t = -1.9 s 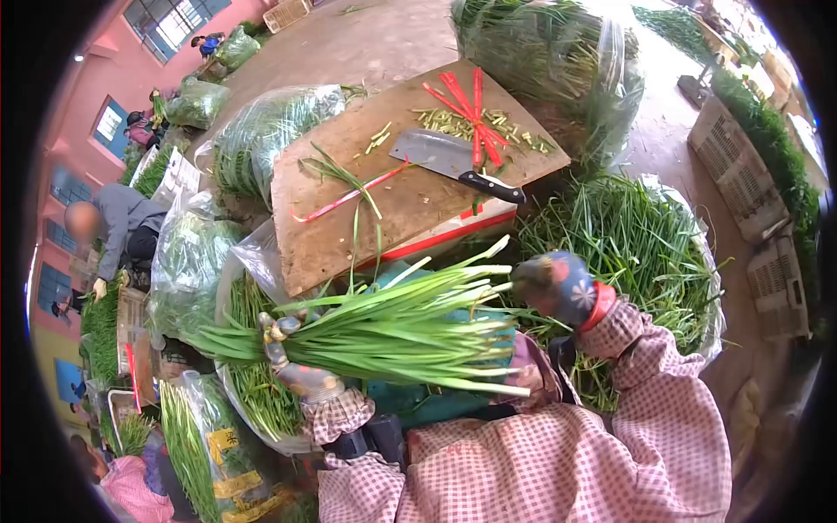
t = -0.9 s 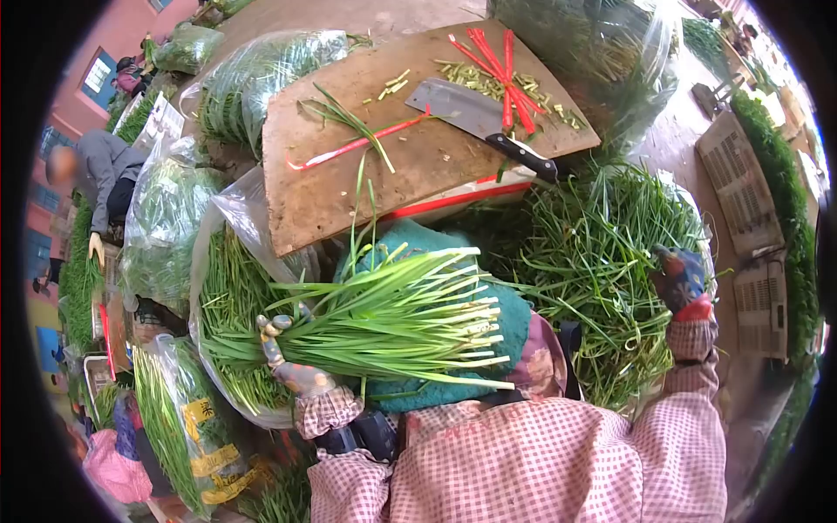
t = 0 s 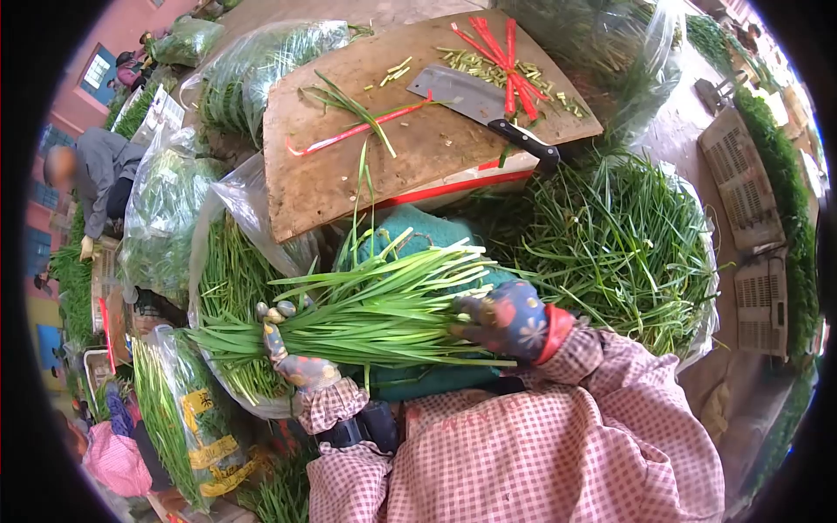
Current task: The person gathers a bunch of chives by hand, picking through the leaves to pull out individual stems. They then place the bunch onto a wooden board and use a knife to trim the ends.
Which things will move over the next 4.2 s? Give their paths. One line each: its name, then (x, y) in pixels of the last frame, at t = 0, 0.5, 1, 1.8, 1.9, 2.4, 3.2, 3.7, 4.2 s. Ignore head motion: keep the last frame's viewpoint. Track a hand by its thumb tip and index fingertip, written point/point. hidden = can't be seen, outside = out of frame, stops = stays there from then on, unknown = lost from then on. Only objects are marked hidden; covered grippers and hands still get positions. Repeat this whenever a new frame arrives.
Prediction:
bunch of green chives: (362, 319) (361, 323) (363, 326) (362, 325) (363, 324) (372, 323) (378, 319) stops
left hand: (265, 325)/(260, 303) (266, 330)/(263, 316) (272, 341)/(258, 309) (275, 327)/(275, 304) (273, 323)/(273, 304) (282, 319)/(281, 304) (301, 317)/(303, 300) (288, 325)/(291, 306) (286, 325)/(289, 313)
right hand: (468, 333)/(465, 312) (574, 268)/(583, 271) (478, 303)/(469, 289) (475, 292)/(485, 283) (492, 274)/(502, 263) (528, 285)/(536, 277) (531, 226)/(539, 223) (497, 280)/(495, 282) (544, 278)/(540, 260)

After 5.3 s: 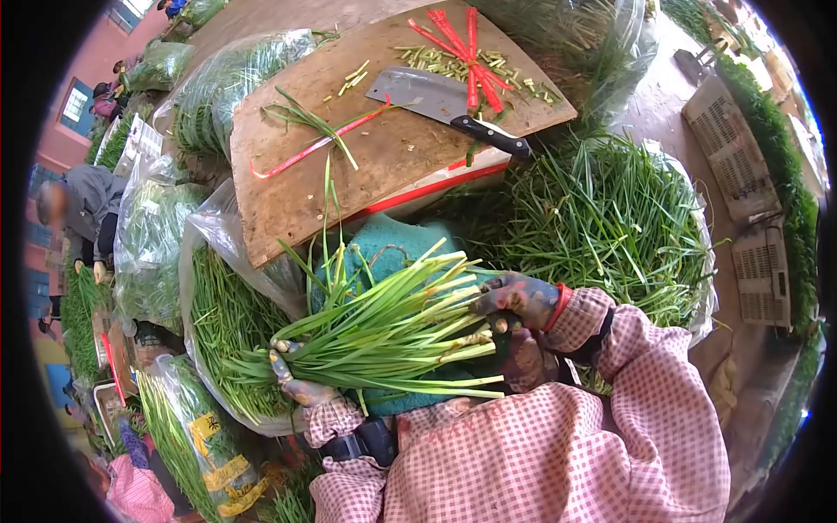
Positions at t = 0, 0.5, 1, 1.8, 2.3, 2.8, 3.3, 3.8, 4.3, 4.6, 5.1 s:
left hand: (273, 353)/(275, 343) (274, 352)/(277, 342) (273, 351)/(277, 336) (272, 353)/(273, 341) (273, 353)/(273, 340) (272, 357)/(273, 342) (274, 360)/(269, 345) (272, 356)/(263, 342) (269, 359)/(257, 337) (271, 362)/(259, 341) (270, 362)/(260, 344)
right hand: (478, 301)/(468, 307) (465, 297)/(452, 280) (646, 224)/(643, 215) (478, 214)/(470, 219) (451, 313)/(436, 296) (498, 272)/(500, 267) (452, 334)/(431, 316) (464, 331)/(443, 320) (457, 335)/(446, 320) (477, 310)/(477, 303) (457, 315)/(449, 303)

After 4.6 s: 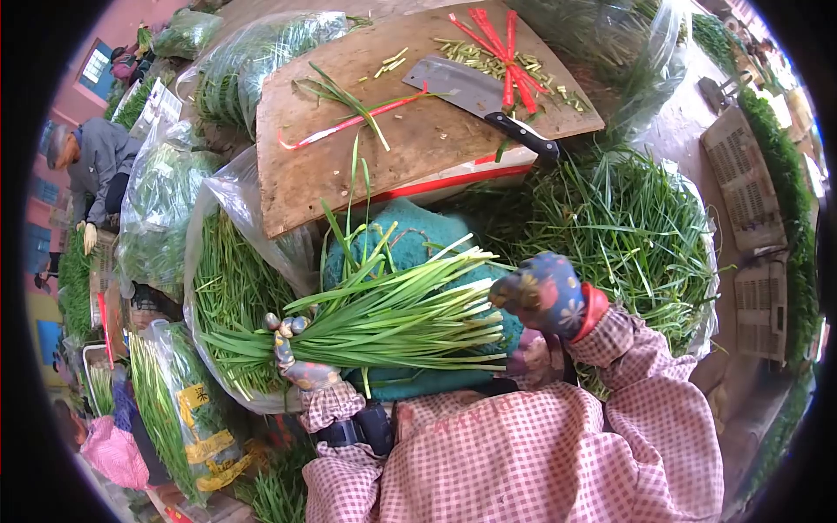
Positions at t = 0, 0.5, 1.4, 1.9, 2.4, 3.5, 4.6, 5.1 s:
bunch of green chives: (362, 324) (361, 323) (359, 324) (357, 321) (349, 320) (238, 326) (253, 321) (340, 315)
left hand: (278, 334)/(268, 311) (276, 335)/(268, 315) (272, 333)/(264, 317) (269, 329)/(262, 319) (250, 328)/(244, 317) (143, 325)/(135, 300) (139, 297)/(145, 259) (245, 327)/(242, 303)
right hand: (497, 300)/(498, 293) (473, 304)/(467, 292) (489, 329)/(480, 307) (481, 301)/(476, 297) (605, 275)/(607, 249) (602, 268)/(605, 227) (491, 247)/(438, 216) (524, 312)/(515, 283)

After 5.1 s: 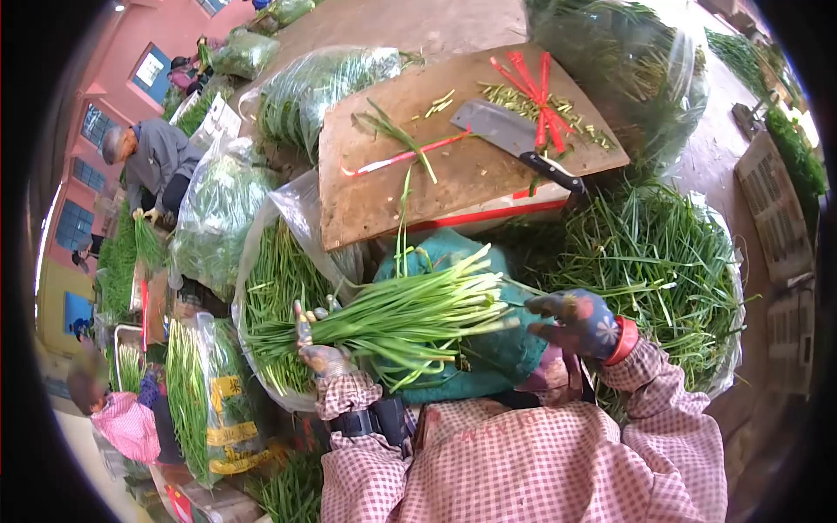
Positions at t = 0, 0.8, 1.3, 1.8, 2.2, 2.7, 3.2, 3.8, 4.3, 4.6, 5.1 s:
bunch of green chives: (382, 320) (370, 324) (363, 325) (368, 326) (382, 324) (355, 310) (308, 307) (309, 307) (274, 304) (252, 305) (254, 319)
left hand: (297, 319)/(296, 300) (298, 323)/(293, 304) (292, 327)/(286, 306) (296, 326)/(296, 307) (297, 327)/(300, 310) (264, 314)/(271, 303) (225, 297)/(224, 285) (229, 292)/(228, 278) (160, 300)/(169, 284) (123, 322)/(134, 317) (118, 331)/(131, 330)
right hand: (540, 324)/(534, 298) (450, 328)/(448, 319) (420, 340)/(425, 327) (470, 350)/(476, 352) (670, 321)/(662, 314) (504, 320)/(501, 294) (438, 374)/(437, 356) (472, 361)/(474, 352) (443, 334)/(436, 316) (455, 309)/(418, 299) (449, 302)/(445, 295)

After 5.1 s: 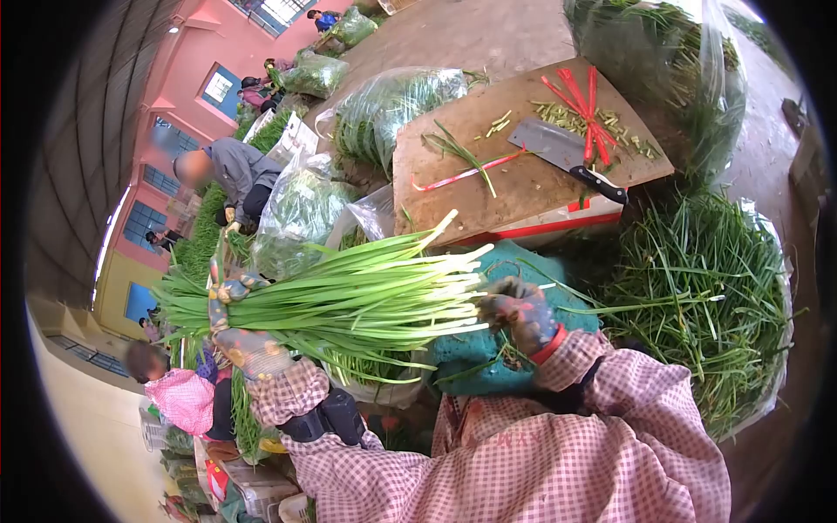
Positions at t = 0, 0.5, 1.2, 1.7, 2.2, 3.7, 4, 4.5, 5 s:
left hand: (206, 296)/(218, 296) (204, 302)/(214, 291) (214, 302)/(219, 280) (222, 291)/(229, 287) (219, 292)/(230, 277) (230, 287)/(237, 289) (221, 300)/(228, 297) (237, 291)/(245, 292) (236, 298)/(246, 296)
right hand: (491, 299)/(490, 294) (459, 289)/(445, 279) (462, 317)/(453, 309) (525, 312)/(526, 305) (440, 336)/(431, 314) (586, 295)/(585, 295) (638, 302)/(636, 280) (464, 301)/(457, 302) (471, 307)/(461, 300)

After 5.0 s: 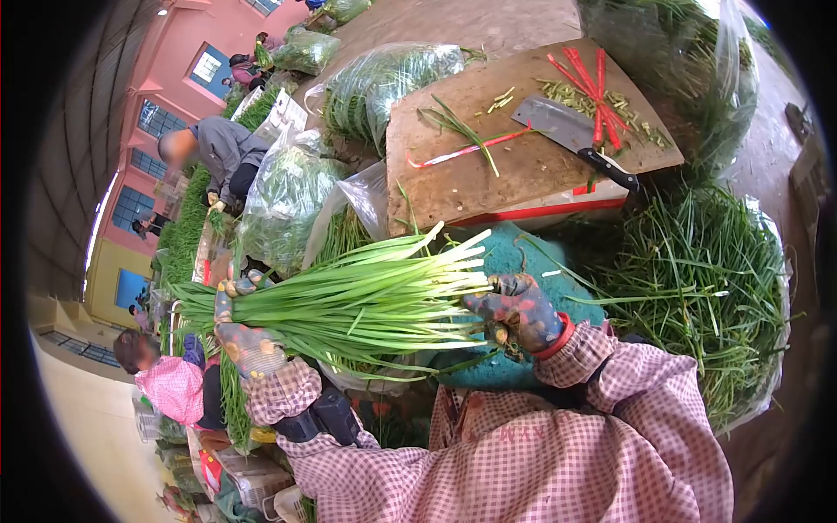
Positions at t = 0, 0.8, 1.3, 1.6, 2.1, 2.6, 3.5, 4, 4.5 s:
bunch of green chives: (330, 299) (299, 306) (320, 315) (318, 311) (320, 315) (273, 307) (278, 392) (328, 336) (330, 321)
left hand: (219, 292)/(230, 290) (185, 306)/(193, 301) (193, 304)/(206, 296) (197, 298)/(212, 291) (189, 300)/(204, 293) (163, 288)/(174, 287) (143, 393)/(116, 360) (259, 312)/(253, 275) (276, 306)/(271, 270)
right hand: (481, 299)/(469, 290) (626, 292)/(627, 267) (492, 313)/(493, 303) (630, 324)/(637, 316) (468, 313)/(464, 302) (618, 274)/(609, 227) (376, 301)/(358, 323) (437, 357)/(408, 370) (422, 385)/(409, 386)

